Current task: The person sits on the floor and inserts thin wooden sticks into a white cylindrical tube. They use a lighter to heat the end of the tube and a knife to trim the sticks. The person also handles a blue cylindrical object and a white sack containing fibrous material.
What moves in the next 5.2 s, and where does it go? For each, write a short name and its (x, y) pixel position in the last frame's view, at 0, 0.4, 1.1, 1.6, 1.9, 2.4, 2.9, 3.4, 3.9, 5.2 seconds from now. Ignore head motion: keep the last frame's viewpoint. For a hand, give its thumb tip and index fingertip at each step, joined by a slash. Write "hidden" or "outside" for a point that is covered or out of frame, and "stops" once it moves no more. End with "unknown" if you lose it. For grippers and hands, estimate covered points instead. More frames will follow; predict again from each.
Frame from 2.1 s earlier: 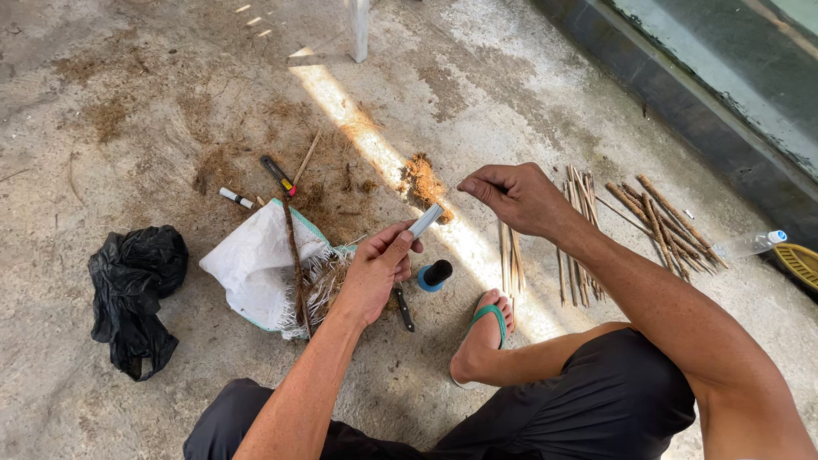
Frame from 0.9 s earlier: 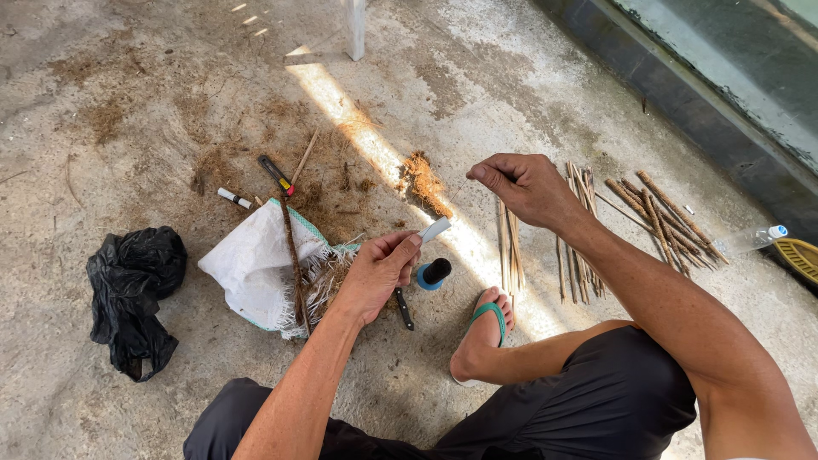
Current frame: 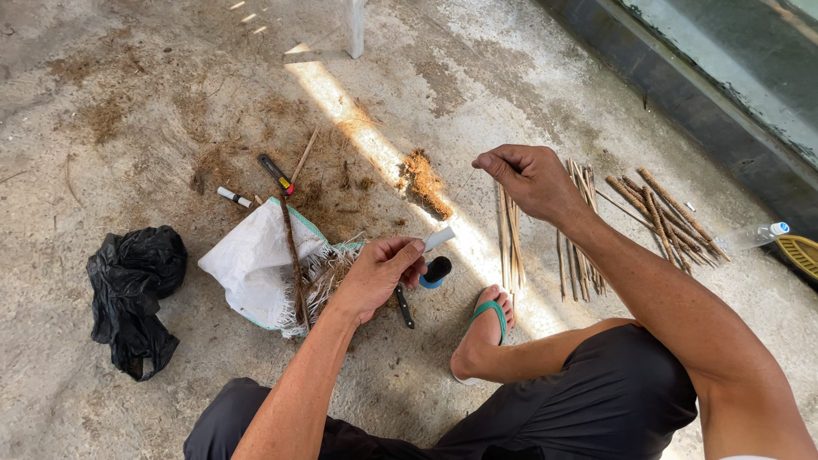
small white cylindrical tube: (436, 239) (443, 247) (429, 230) (399, 218) (427, 245) (405, 229) (416, 223) (425, 230) (429, 237) (415, 237)
left hand: (420, 244)/(428, 255) (426, 252)/(435, 262) (411, 235)/(421, 249) (387, 230)/(391, 234) (413, 248)/(417, 236) (400, 238)/(394, 226) (396, 235)/(394, 235) (401, 237)/(399, 236) (404, 248)/(405, 249) (395, 251)/(395, 248)
right hand: (481, 164)/(477, 169) (485, 162)/(482, 165) (454, 190)/(399, 220) (413, 254)/(405, 244) (428, 226)/(421, 220) (419, 250)/(415, 244) (424, 261)/(416, 257) (430, 242)/(421, 238) (438, 234)/(425, 231) (422, 264)/(419, 261)

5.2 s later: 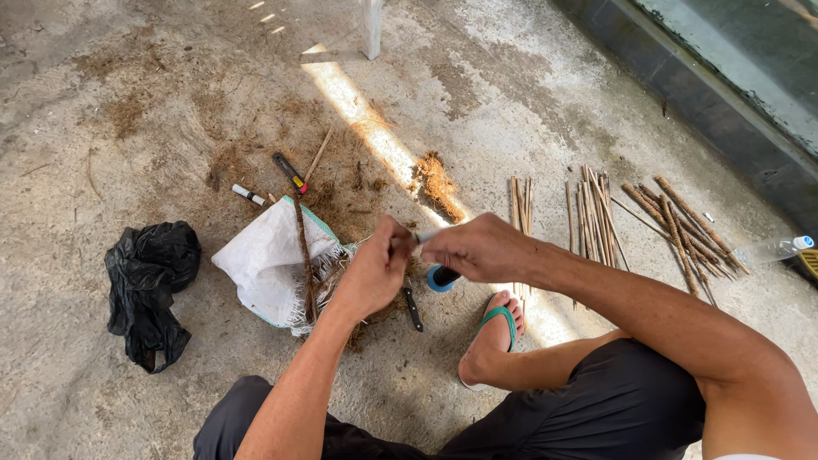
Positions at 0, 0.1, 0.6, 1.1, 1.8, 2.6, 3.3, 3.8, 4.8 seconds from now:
small white cylindrical tube: (426, 236) (445, 257) (437, 249) (442, 252) (428, 223) (446, 249) (424, 222) stops
left hand: (405, 249)/(405, 247) (431, 260)/(426, 259) (418, 254)/(416, 252) (422, 257)/(418, 255) (405, 234)/(406, 238) (426, 250)/(425, 250) (405, 230)/(403, 228) stops
right hand: (432, 263)/(428, 261) (434, 240)/(430, 234) (435, 233)/(426, 227) (433, 235)/(427, 231) (438, 257)/(434, 259) (438, 225)/(433, 220) (436, 276)/(432, 272) (435, 277)/(433, 274) (435, 274)/(429, 268)

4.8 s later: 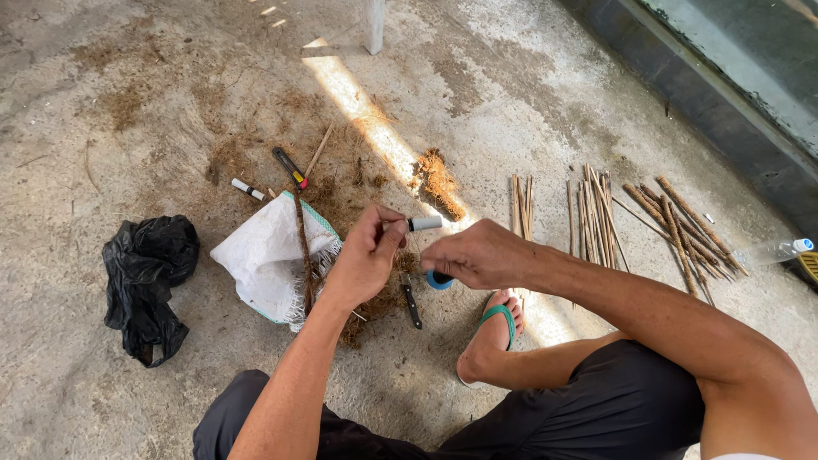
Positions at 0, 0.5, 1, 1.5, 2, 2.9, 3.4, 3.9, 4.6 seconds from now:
small white cylindrical tube: (423, 224) (426, 244) (445, 254) (427, 220) (402, 202) (423, 226) (407, 222) (409, 215) (394, 212)
left hand: (405, 225)/(403, 225) (410, 245)/(413, 246) (422, 248)/(423, 251) (398, 227)/(404, 227) (377, 209)/(382, 209) (395, 224)/(397, 226) (380, 218)/(386, 217) (381, 214)/(386, 218) (377, 215)/(382, 212)
right hand: (437, 272)/(431, 266) (429, 245)/(422, 240) (435, 220)/(429, 217) (437, 233)/(430, 229) (417, 242)/(411, 242) (424, 209)/(420, 216) (418, 222)/(409, 223) (416, 211)/(415, 220) (397, 234)/(399, 242)

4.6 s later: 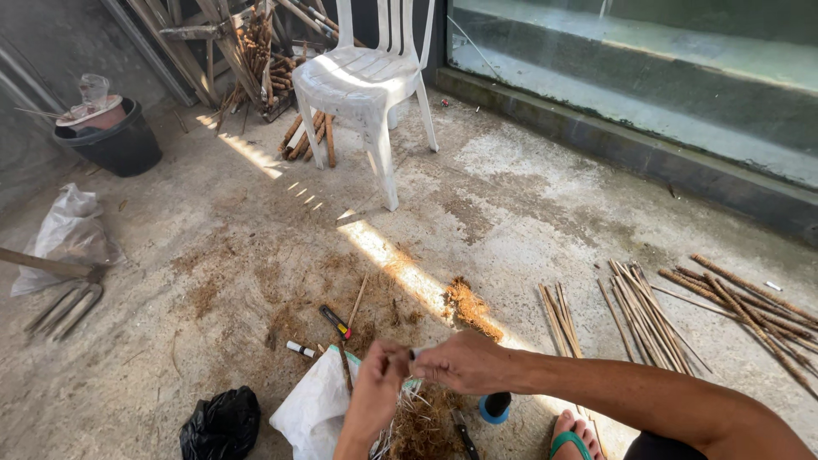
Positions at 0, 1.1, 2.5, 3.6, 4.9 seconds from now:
right hand: (421, 374)/(427, 381) (423, 346)/(420, 353) (430, 346)/(427, 354) (426, 385)/(428, 390) (425, 383)/(427, 387)

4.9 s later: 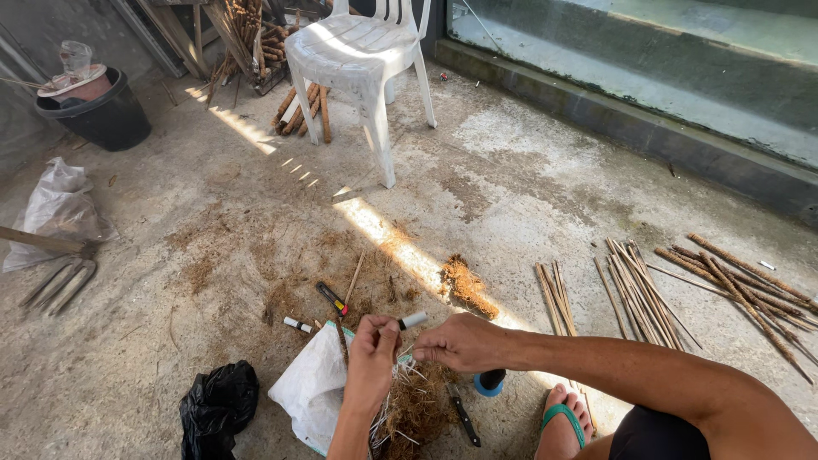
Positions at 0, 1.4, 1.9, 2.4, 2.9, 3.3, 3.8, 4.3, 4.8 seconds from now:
small white cylindrical tube: (412, 321) hidden (439, 350) (454, 361) (430, 347) (414, 337) (411, 335) stops
left hand: (394, 325)/(397, 327) (401, 341)/(407, 344) (420, 348)/(422, 353) (439, 359)/(441, 367) (399, 363)/(401, 360) (397, 347)/(402, 344) (408, 340)/(411, 342) (402, 336)/(405, 334) (394, 337)/(399, 338)
right hand: (421, 354)/(423, 358) (416, 343)/(424, 352) (424, 332)/(428, 338) (435, 349)/(441, 351) (415, 360)/(423, 365) (414, 360)/(423, 366) (419, 333)/(424, 342) (409, 345)/(415, 352) (410, 350)/(411, 354)

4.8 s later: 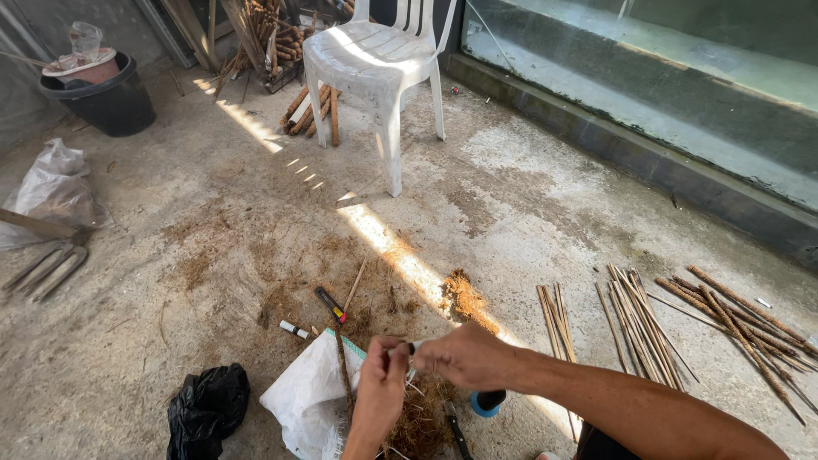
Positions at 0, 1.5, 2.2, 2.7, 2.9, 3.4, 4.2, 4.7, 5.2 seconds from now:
small white cylindrical tube: (417, 348) (442, 371) (412, 342) (429, 358) (436, 365) (439, 366) (423, 352) hidden hidden
left hand: (404, 353)/(409, 353) (419, 365)/(422, 371) (392, 347)/(398, 350) (406, 365)/(412, 363) (412, 365)/(416, 367) (416, 365)/(421, 368) (405, 355)/(410, 360) (408, 358)/(414, 361) (409, 364)/(414, 364)
right hand: (422, 368)/(421, 372) (427, 347)/(426, 353) (422, 380)/(433, 385) (424, 375)/(430, 382) (434, 354)/(431, 357) (435, 353)/(431, 355) (424, 380)/(427, 385) (427, 372)/(428, 378) (427, 371)/(428, 377)

